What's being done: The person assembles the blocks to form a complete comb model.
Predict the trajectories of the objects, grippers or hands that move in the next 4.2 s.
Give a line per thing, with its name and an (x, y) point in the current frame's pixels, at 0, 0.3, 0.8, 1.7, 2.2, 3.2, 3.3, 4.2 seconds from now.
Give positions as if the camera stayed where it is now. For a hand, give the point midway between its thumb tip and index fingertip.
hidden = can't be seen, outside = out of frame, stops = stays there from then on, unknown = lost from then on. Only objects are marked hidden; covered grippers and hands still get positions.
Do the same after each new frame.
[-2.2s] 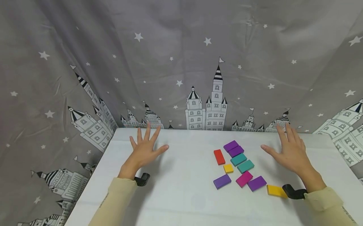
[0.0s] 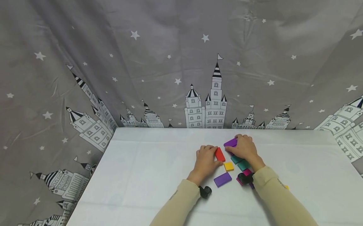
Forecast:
red rectangular block: (220, 154) (215, 154) (203, 154) (194, 152) stops
purple rectangular block: (231, 143) (231, 142) (231, 142) (230, 142) (226, 140) (206, 136) (204, 136) (197, 138)
left hand: (213, 154) (208, 152) (197, 153) (188, 151) stops
right hand: (224, 142) (225, 142) (224, 141) (223, 142) (220, 139) (200, 136) (198, 135) (191, 137)

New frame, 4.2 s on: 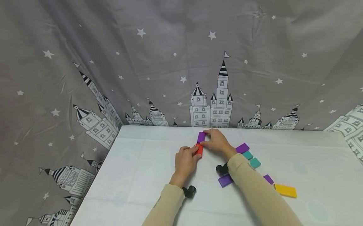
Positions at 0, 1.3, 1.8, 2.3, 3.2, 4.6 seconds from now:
left hand: (193, 150) (193, 149) (192, 149) (190, 146) (192, 141) (193, 143)
right hand: (195, 137) (195, 136) (195, 136) (206, 131) (235, 143) (232, 146)

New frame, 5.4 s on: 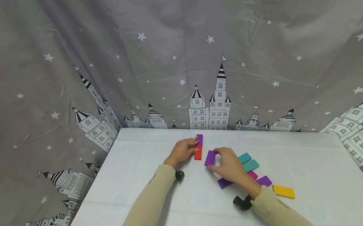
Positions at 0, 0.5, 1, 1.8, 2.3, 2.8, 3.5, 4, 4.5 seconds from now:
purple rectangular block: (210, 158) (199, 166) stops
right hand: (204, 158) (192, 166) (191, 167) (191, 166) (196, 161) (220, 151) (227, 163) (226, 167) (223, 166)

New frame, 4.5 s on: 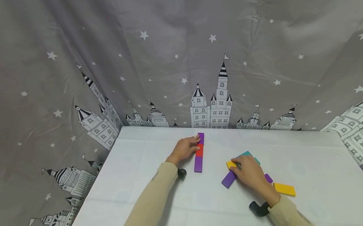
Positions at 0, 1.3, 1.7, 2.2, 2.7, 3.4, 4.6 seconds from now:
small yellow square block: (231, 164) (226, 162) (226, 162) (223, 161) (214, 165) (204, 173) (198, 178)
right hand: (224, 164) (218, 162) (218, 162) (214, 161) (205, 165) (196, 173) (191, 178)

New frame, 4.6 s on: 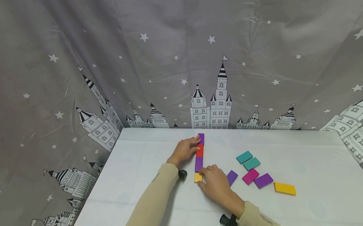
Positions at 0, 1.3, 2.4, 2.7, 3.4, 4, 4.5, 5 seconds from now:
dark violet rectangular block: (231, 178) hidden (229, 178) (229, 178) (227, 180) (225, 179) (217, 180) (208, 185)
right hand: (192, 178) (203, 170) (223, 178) (222, 178) (218, 178) (216, 178) (207, 180) (199, 184)

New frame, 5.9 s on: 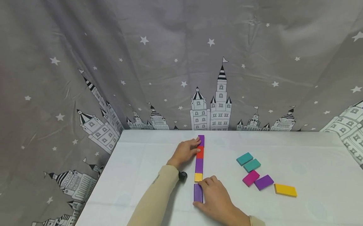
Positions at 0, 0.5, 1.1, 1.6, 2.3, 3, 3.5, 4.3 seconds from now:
right hand: (189, 194) (189, 194) (191, 193) (191, 192) (214, 163) (234, 151) (237, 153) (234, 155)

